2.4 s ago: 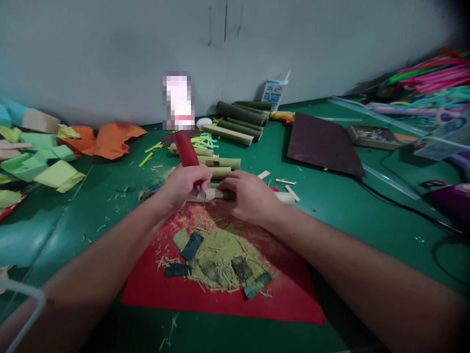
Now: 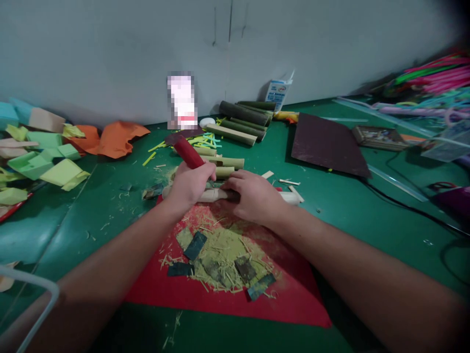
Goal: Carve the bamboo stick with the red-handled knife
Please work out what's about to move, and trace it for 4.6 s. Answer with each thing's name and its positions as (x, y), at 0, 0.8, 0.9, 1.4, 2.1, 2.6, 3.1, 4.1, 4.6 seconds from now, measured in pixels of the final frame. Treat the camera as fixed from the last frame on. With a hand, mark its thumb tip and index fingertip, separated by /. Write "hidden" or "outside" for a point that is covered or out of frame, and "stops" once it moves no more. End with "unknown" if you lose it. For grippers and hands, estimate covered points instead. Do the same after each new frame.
red-handled carving knife: (194, 161) (190, 159) (194, 159) (198, 166) (197, 166) (196, 167) (212, 172) (257, 173) (249, 175)
left hand: (213, 170)/(210, 177) (213, 171)/(209, 182) (214, 170)/(211, 178) (216, 171)/(212, 181) (218, 166)/(212, 180) (218, 164)/(211, 177) (235, 178)/(219, 188) (205, 202)/(208, 191) (210, 203)/(210, 196)
right hand: (227, 200)/(222, 195) (221, 202)/(223, 195) (223, 201)/(223, 195) (223, 199)/(223, 195) (223, 199)/(223, 195) (227, 200)/(223, 191) (220, 199)/(225, 191) (236, 160)/(241, 167) (227, 167)/(234, 175)

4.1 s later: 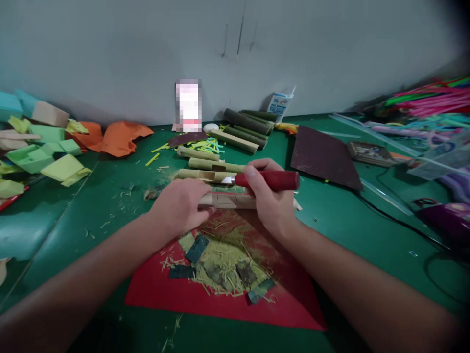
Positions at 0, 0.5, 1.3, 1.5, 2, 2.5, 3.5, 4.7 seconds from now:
red-handled carving knife: (263, 180) (254, 182) (251, 184) (249, 184) (239, 196) (240, 178) stops
left hand: (208, 205)/(212, 195) (213, 207)/(213, 200) (214, 207)/(209, 204) (214, 207)/(209, 204) (215, 207)/(208, 203) (215, 208)/(209, 202) (215, 207)/(209, 201) (215, 205)/(205, 201)
right hand: (244, 167)/(247, 173) (234, 172)/(240, 181) (224, 182)/(230, 185) (222, 183)/(226, 188) (215, 193)/(220, 194) (219, 182)/(226, 189) stops

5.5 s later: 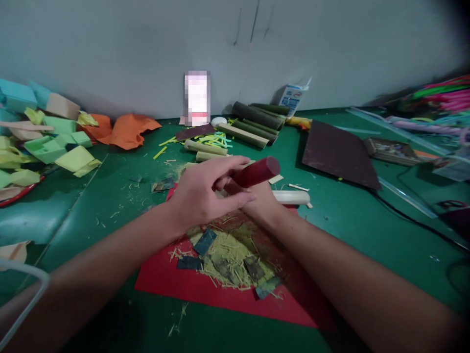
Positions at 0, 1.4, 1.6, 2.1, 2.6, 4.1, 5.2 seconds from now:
red-handled carving knife: (248, 176) (203, 182) (206, 185) (208, 185) (202, 191) (211, 198) (211, 193)
left hand: (249, 192)/(250, 162) (213, 186)/(215, 179) (214, 190)/(218, 183) (216, 189)/(222, 184) (219, 189)/(217, 187) (222, 209)/(234, 198) (230, 206)/(235, 197)
right hand: (222, 185)/(225, 187) (226, 210)/(232, 198) (225, 208)/(232, 197) (227, 206)/(231, 198) (226, 208)/(234, 201) (233, 211)/(233, 202) (232, 210)/(233, 201)

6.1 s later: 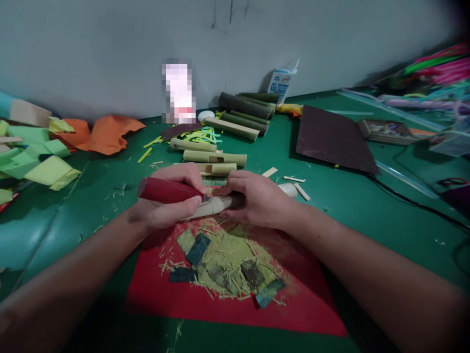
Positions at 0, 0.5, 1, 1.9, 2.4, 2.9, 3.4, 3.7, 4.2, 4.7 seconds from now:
red-handled carving knife: (178, 193) (179, 192) (183, 185) (180, 180) (189, 179) (190, 185) (180, 190) (183, 179) (190, 179) (181, 170)
long pale bamboo stick: (222, 203) (222, 203) (224, 197) (224, 198) (224, 197) (226, 196) (222, 195) (222, 196) (224, 192) (224, 191)
left hand: (201, 199)/(201, 197) (204, 194)/(205, 194) (209, 183)/(208, 190) (204, 180)/(204, 191) (210, 180)/(209, 190) (208, 180)/(208, 189) (204, 188)/(202, 200) (205, 177)/(203, 190) (209, 176)/(208, 185) (205, 174)/(203, 184)
right hand: (222, 211)/(218, 197) (222, 211)/(218, 196) (219, 204)/(225, 200) (218, 203)/(224, 201) (217, 202)/(226, 201) (218, 199)/(230, 201) (217, 199)/(227, 201) (218, 204)/(223, 195) (221, 198)/(225, 196) (218, 197)/(224, 195)

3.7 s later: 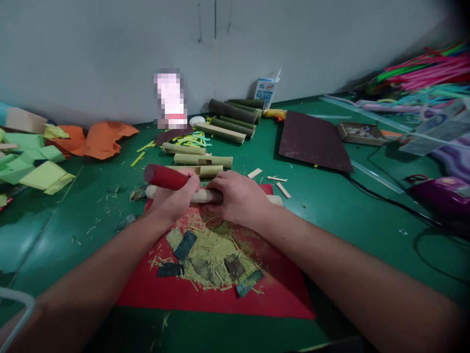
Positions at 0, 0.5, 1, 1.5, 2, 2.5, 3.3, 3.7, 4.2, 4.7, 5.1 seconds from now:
red-handled carving knife: (173, 180) (180, 181) (171, 172) (176, 178) (178, 178) (177, 179) (174, 179) (174, 177) (162, 168) (175, 174) (177, 167)
left hand: (194, 178)/(193, 190) (198, 178)/(197, 186) (194, 175)/(192, 185) (199, 177)/(197, 187) (197, 179)/(192, 190) (198, 176)/(196, 188) (195, 176)/(195, 187) (196, 176)/(195, 187) (192, 176)/(188, 188) (203, 170)/(195, 189) (203, 168)/(199, 190)

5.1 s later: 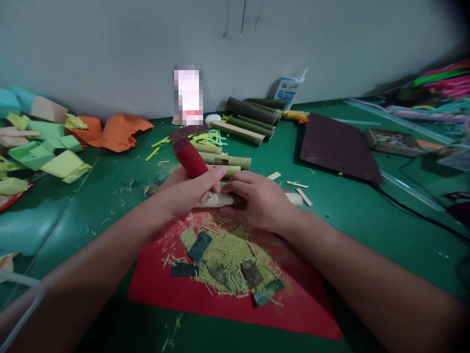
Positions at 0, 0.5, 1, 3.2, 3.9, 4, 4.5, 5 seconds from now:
red-handled carving knife: (196, 166) (202, 174) (194, 170) (187, 175) (194, 201) (185, 188) (184, 180) (183, 183)
left hand: (223, 168)/(217, 191) (224, 175)/(219, 181) (218, 162)/(206, 182) (187, 149)/(198, 172) (220, 187)/(214, 197) (208, 177)/(207, 187) (188, 167)/(190, 170) (186, 174)/(189, 177)

